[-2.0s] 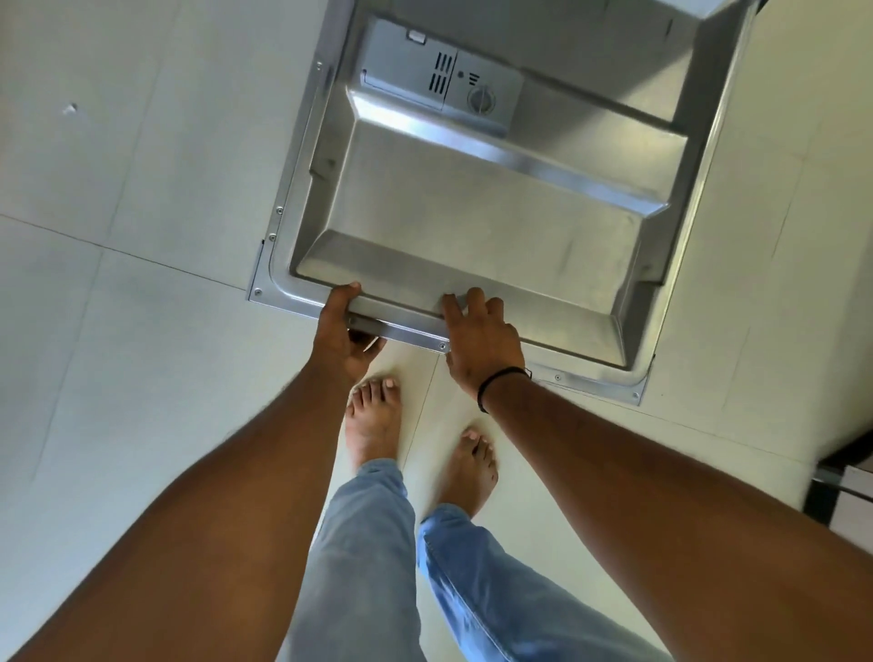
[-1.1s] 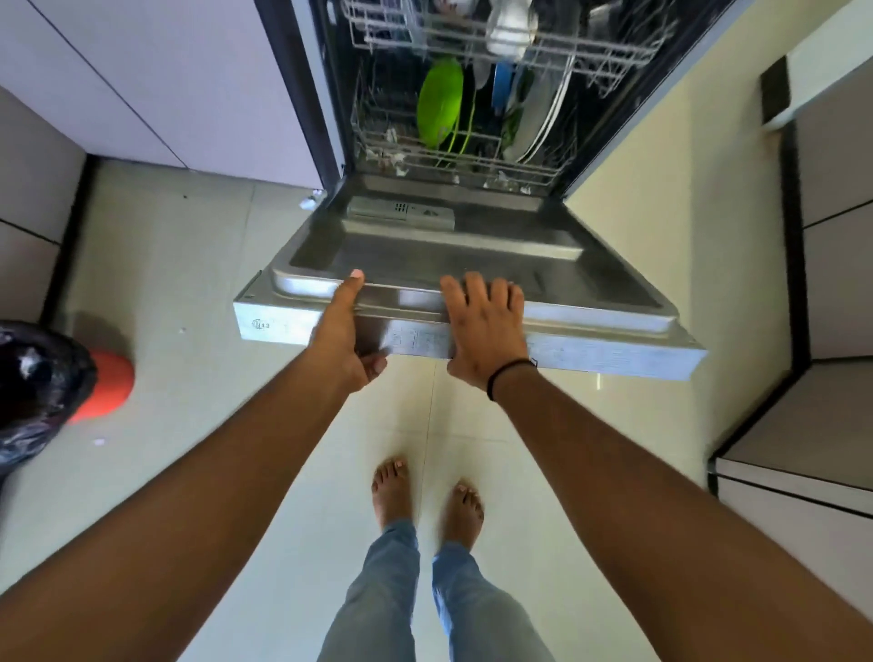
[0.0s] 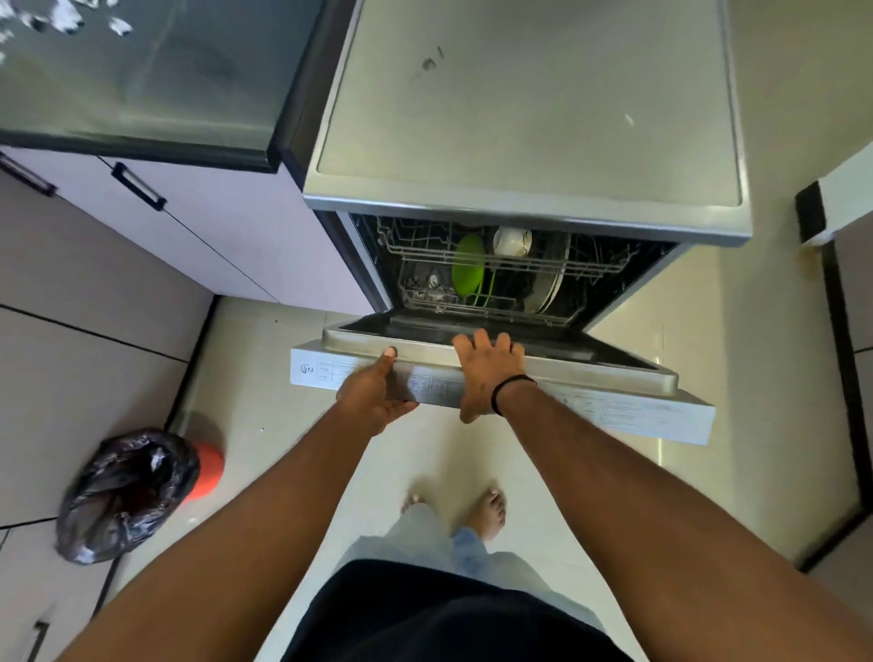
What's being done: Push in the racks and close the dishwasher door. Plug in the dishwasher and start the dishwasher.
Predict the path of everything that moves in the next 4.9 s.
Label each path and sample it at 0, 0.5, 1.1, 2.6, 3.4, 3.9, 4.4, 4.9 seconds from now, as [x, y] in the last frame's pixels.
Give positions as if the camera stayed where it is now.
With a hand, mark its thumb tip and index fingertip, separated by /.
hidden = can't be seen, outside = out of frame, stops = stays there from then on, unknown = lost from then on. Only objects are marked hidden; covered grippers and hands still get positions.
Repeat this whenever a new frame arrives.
stainless steel dishwasher door: [498, 369] [497, 319] [500, 252] [484, 236] [477, 237] [488, 238] hidden hidden
left hand: [403, 351]/[384, 371] [411, 297]/[385, 316] [417, 244]/[389, 260] [421, 188]/[422, 217] [422, 184]/[419, 211] [465, 134]/[468, 162] outside outside
right hand: [464, 423]/[460, 350] [471, 359]/[471, 292] [506, 285]/[485, 246] [513, 263]/[509, 252] [506, 252]/[504, 245] [496, 135]/[494, 128] outside outside

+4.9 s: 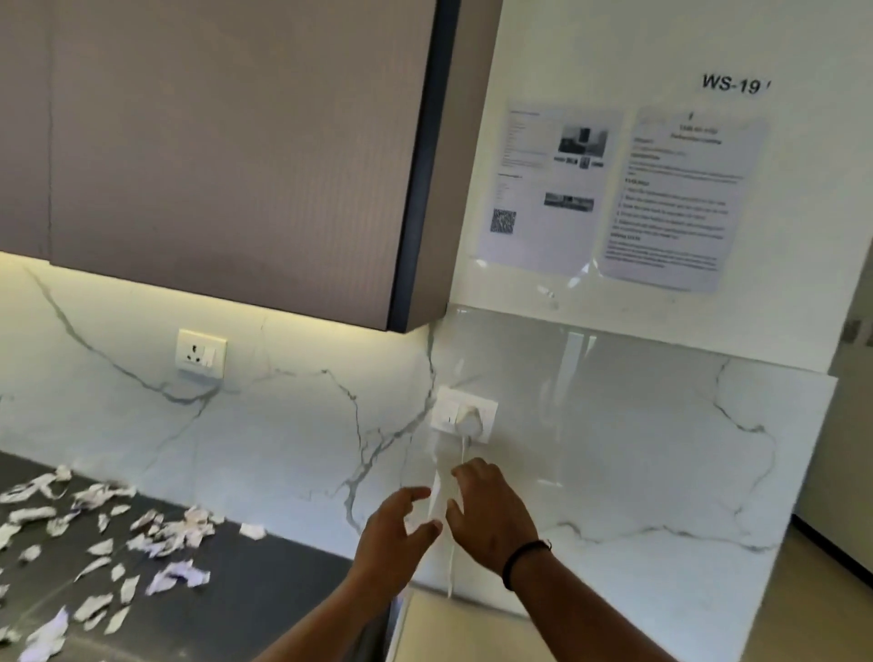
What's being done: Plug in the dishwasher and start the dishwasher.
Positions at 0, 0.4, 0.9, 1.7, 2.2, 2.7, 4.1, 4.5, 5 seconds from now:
left hand: [440, 522]/[431, 492] [418, 432]/[418, 384] [432, 426]/[429, 373] [419, 427]/[425, 378] [429, 428]/[426, 377] outside/[455, 610] outside outside outside
right hand: [448, 496]/[450, 470] [425, 463]/[435, 424] [419, 444]/[433, 410] [401, 467]/[426, 421] [424, 471]/[438, 424] outside/[458, 630] outside outside outside

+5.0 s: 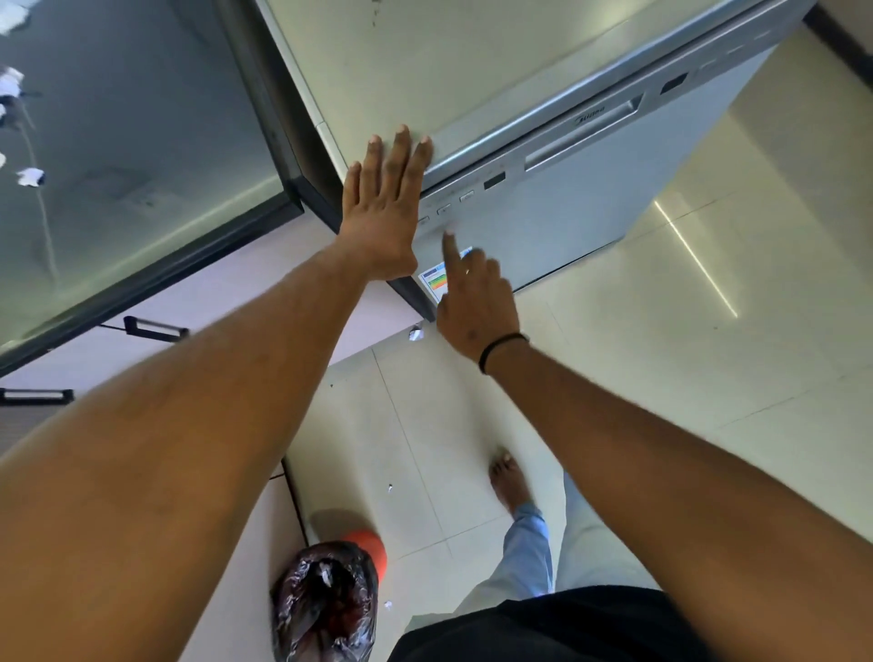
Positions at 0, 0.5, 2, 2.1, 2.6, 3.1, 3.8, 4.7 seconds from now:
left hand: [395, 253]/[420, 138] [401, 246]/[420, 139] [417, 267]/[418, 143] [419, 264]/[419, 144] [408, 263]/[414, 140] [400, 256]/[415, 140] [436, 248]/[414, 140] [440, 235]/[413, 140]
right hand: [452, 300]/[454, 234] [442, 305]/[430, 234] [420, 240]/[428, 157] [414, 244]/[428, 159] [441, 267]/[452, 188] [551, 245]/[551, 170] [525, 247]/[529, 203] [565, 190]/[527, 157]

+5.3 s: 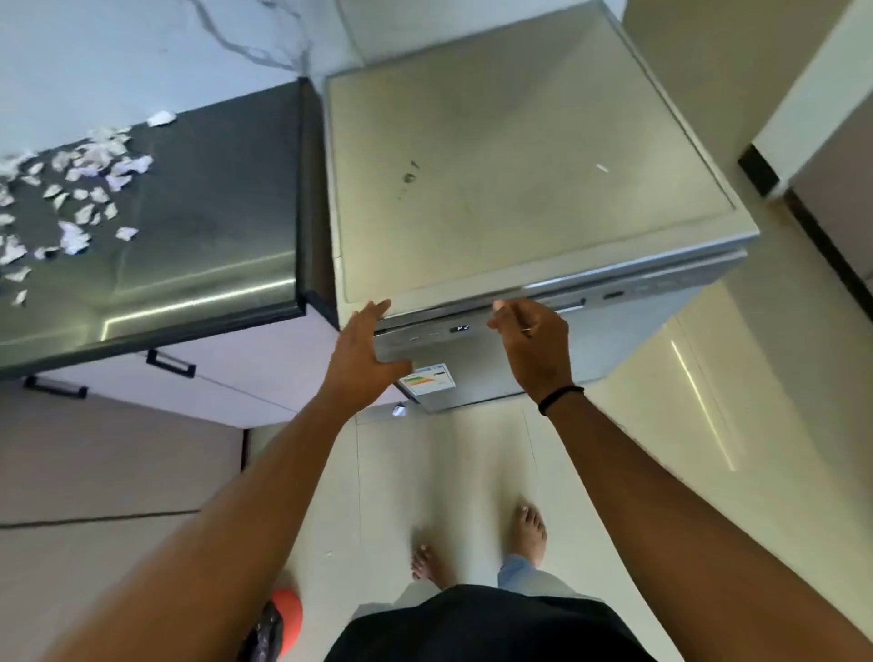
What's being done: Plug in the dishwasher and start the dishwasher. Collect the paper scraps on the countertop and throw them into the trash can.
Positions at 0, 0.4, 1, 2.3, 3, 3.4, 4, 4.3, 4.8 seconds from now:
left hand: [411, 365]/[383, 303] [251, 354]/[217, 321] [46, 420]/[5, 397] outside outside outside outside outside outside
right hand: [500, 299]/[494, 324] [304, 272]/[306, 300] [24, 383]/[29, 385] outside outside outside outside outside outside

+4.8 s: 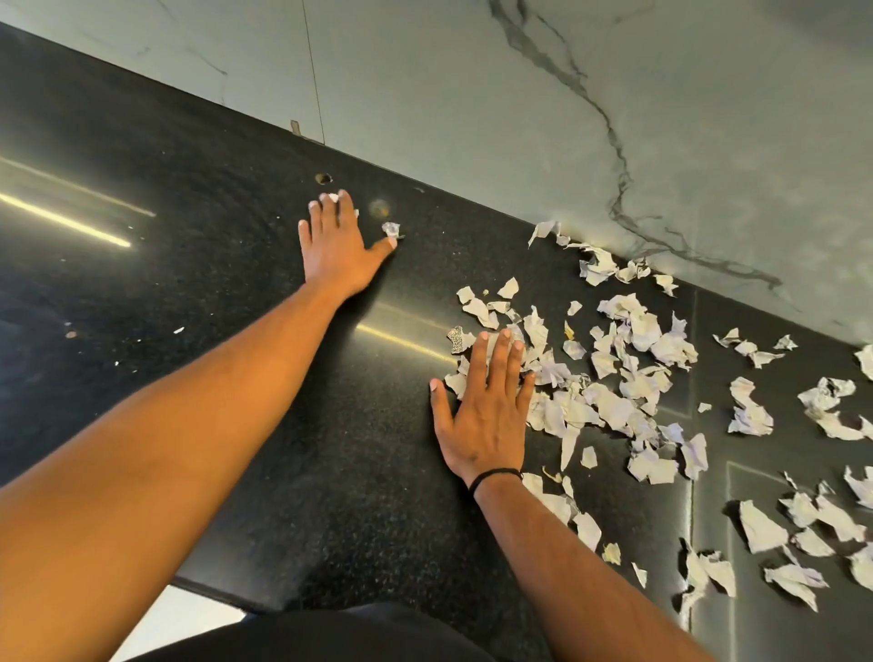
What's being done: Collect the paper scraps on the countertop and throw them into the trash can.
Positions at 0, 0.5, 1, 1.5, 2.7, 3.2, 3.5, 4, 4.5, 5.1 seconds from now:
pile of white paper scraps: [587, 375] [592, 370] [559, 363] [558, 378] [571, 393] [572, 395] [551, 400] [560, 470] [579, 477] [592, 476]
left hand: [391, 239]/[340, 193] [494, 310]/[490, 272] [504, 317]/[483, 267] [512, 319]/[488, 262] [513, 319]/[492, 264] [512, 318]/[490, 265] [509, 315]/[492, 266] [575, 396]/[583, 355] [580, 419]/[572, 370] [579, 421]/[574, 373]
right hand: [440, 379]/[487, 336] [507, 329]/[533, 301] [509, 268]/[522, 249] [561, 262]/[579, 254] [646, 278]/[665, 274] [623, 274]/[629, 265] [565, 288]/[572, 302] [604, 412]/[593, 393] [610, 326]/[618, 297] [653, 332]/[649, 316]

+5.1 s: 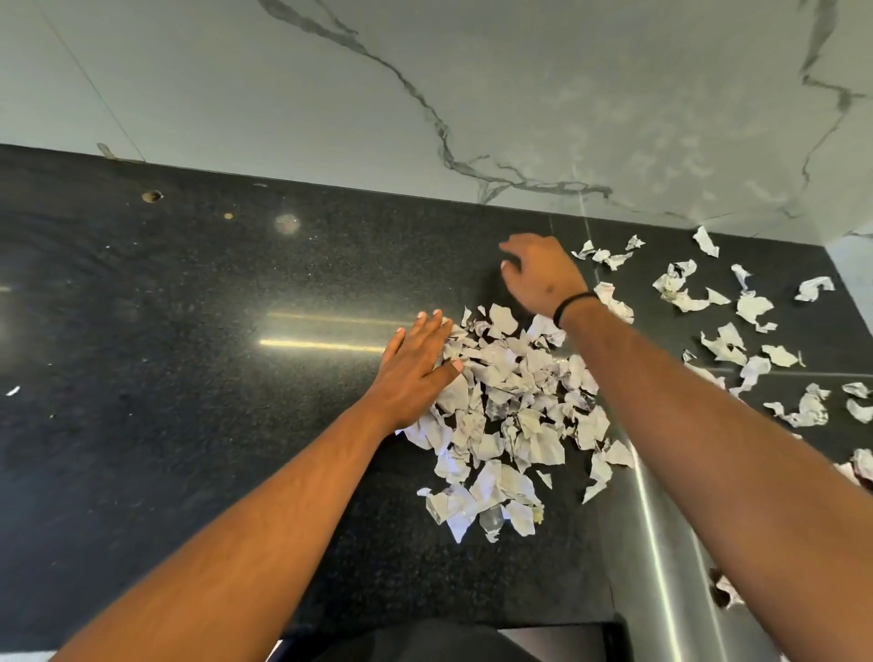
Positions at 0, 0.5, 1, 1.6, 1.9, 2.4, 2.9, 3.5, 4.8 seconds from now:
pile of white paper scraps: [502, 410] [485, 430] [490, 429] [493, 430] [517, 426] [536, 439] [553, 442] [542, 442] [546, 416]
left hand: [457, 360]/[448, 318] [455, 358]/[449, 317] [456, 360]/[452, 319] [440, 360]/[443, 328] [458, 456]/[459, 408] [455, 423]/[433, 379] [504, 435]/[484, 387] [509, 428]/[489, 379] [482, 422]/[512, 383]
right hand: [507, 261]/[504, 249] [490, 326]/[493, 328] [518, 318]/[521, 320] [493, 446]/[521, 398] [413, 550]/[466, 457] [615, 476]/[672, 453] [611, 468]/[649, 435] [588, 459]/[621, 428] [618, 419]/[619, 403]

